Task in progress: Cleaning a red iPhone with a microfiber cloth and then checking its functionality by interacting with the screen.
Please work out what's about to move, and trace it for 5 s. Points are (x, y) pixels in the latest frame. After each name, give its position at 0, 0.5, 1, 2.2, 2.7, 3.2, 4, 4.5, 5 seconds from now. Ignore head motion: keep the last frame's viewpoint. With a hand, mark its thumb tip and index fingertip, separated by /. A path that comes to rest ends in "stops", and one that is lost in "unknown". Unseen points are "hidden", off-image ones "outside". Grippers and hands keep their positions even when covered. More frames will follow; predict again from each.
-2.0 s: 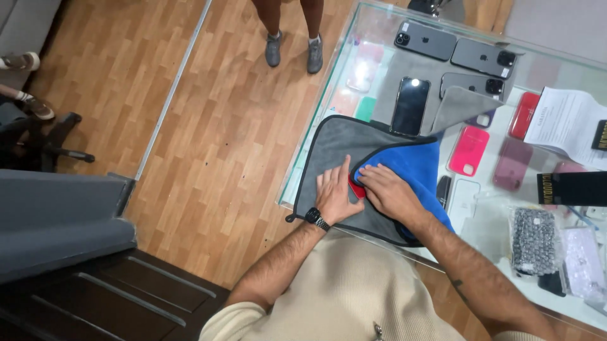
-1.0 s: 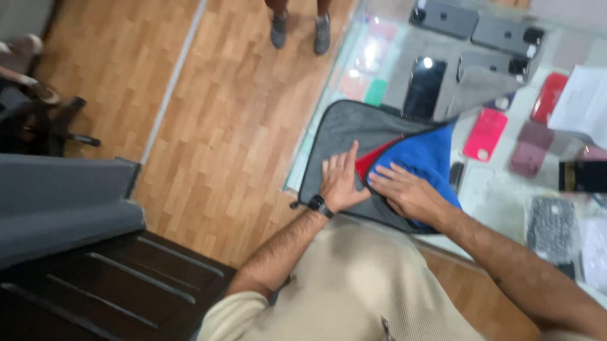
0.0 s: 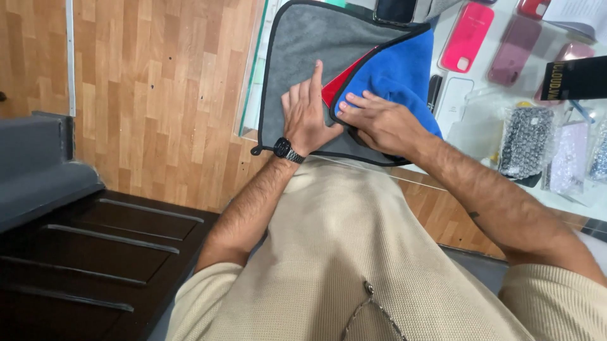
red iPhone: (347, 79) (362, 80) (376, 53) (362, 81) (361, 78) (355, 87) (363, 81) stops
gray and blue microfiber cloth: (347, 83) (359, 87) (364, 86) (361, 85) (368, 86) (364, 87) (365, 88) (369, 88) (364, 87)
left hand: (336, 124)/(318, 63) (340, 128)/(328, 64) (347, 121)/(334, 60) (350, 118)/(338, 76) stops
right hand: (357, 128)/(338, 113) (384, 115)/(371, 94) (347, 119)/(336, 98) (377, 82)/(371, 52) (365, 107)/(355, 82) (365, 91)/(353, 69) (389, 96)/(378, 74) (360, 116)/(352, 93) (389, 98)/(373, 82)

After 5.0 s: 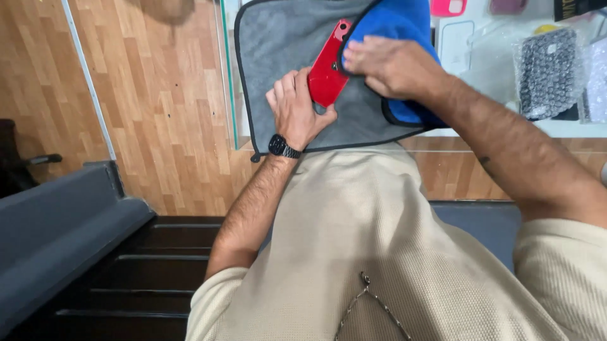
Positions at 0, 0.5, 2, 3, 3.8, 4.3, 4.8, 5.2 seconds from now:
red iPhone: (334, 64) (325, 63) (332, 69) (348, 79) (333, 73) (320, 72) (325, 83) (326, 80)
gray and blue microfiber cloth: (337, 72) (334, 73) (334, 74) (346, 81) (340, 74) stops
left hand: (331, 108)/(307, 70) (330, 109)/(307, 72) (332, 109)/(307, 74) (345, 118)/(320, 82) (329, 113)/(298, 72) (330, 112)/(294, 73) (329, 117)/(297, 72) (328, 116)/(297, 70)
right hand: (366, 76)/(344, 65) (336, 104)/(321, 92) (349, 54)/(326, 30) (439, 33)/(429, 15) (425, 37)/(412, 24) (345, 105)/(321, 94) (336, 77)/(322, 59) (323, 114)/(305, 98)

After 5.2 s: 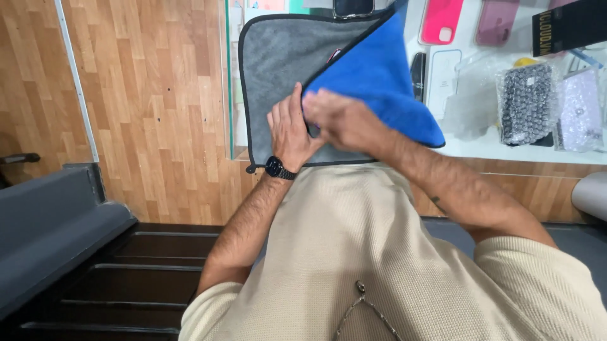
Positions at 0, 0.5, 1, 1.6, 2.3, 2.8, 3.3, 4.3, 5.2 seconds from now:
red iPhone: (324, 95) (325, 90) (332, 89) (329, 85) (311, 70) (311, 71) (318, 76) (314, 83) (314, 83)
left hand: (325, 130)/(297, 85) (324, 132)/(302, 89) (325, 129)/(305, 91) (323, 125)/(289, 89) (326, 120)/(273, 95) (332, 126)/(279, 92) (336, 129)/(289, 90) (267, 78)/(258, 58) (254, 57)/(221, 42)
right hand: (321, 127)/(304, 112) (357, 118)/(342, 107) (368, 110)/(360, 95) (342, 94)/(329, 82) (333, 77)/(314, 79) (335, 73)/(323, 76) (339, 73)/(330, 81) (317, 123)/(311, 113) (313, 133)/(310, 123)

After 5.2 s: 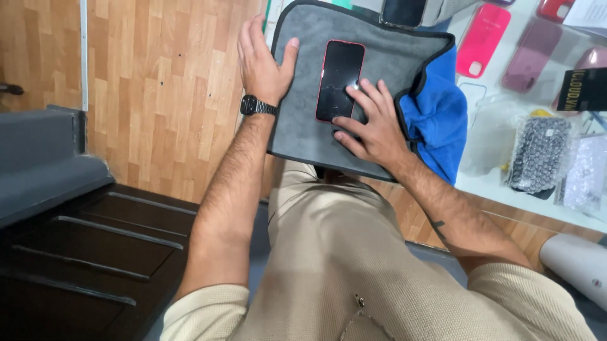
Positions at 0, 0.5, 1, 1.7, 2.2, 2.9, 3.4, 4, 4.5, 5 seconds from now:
left hand: (293, 40)/(262, 16) (280, 39)/(246, 18) (289, 48)/(254, 27) (287, 47)/(253, 30) (287, 45)/(254, 29) (285, 45)/(254, 25) (287, 45)/(254, 31) (291, 49)/(257, 30) (291, 50)/(255, 31) (287, 47)/(257, 30)
right hand: (336, 133)/(335, 122) (336, 123)/(344, 97) (315, 104)/(357, 63) (346, 134)/(357, 127) (348, 133)/(356, 107) (343, 139)/(350, 110) (345, 134)/(350, 111) (350, 132)/(373, 90) (351, 129)/(369, 94) (347, 131)/(376, 84)

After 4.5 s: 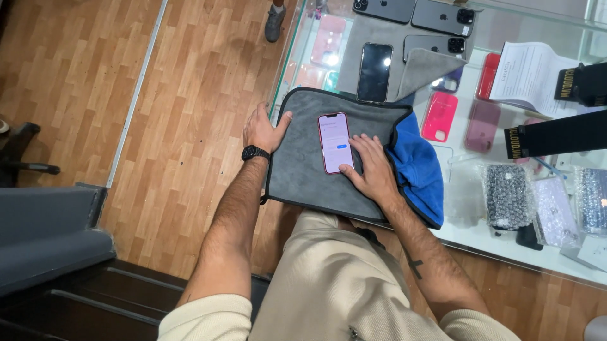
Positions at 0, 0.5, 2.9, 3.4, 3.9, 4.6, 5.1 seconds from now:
right hand: (338, 167)/(349, 139) (334, 169)/(354, 133) (336, 171)/(346, 144) (331, 167)/(344, 134) (330, 178)/(339, 155) (340, 162)/(353, 139) (341, 167)/(354, 144)

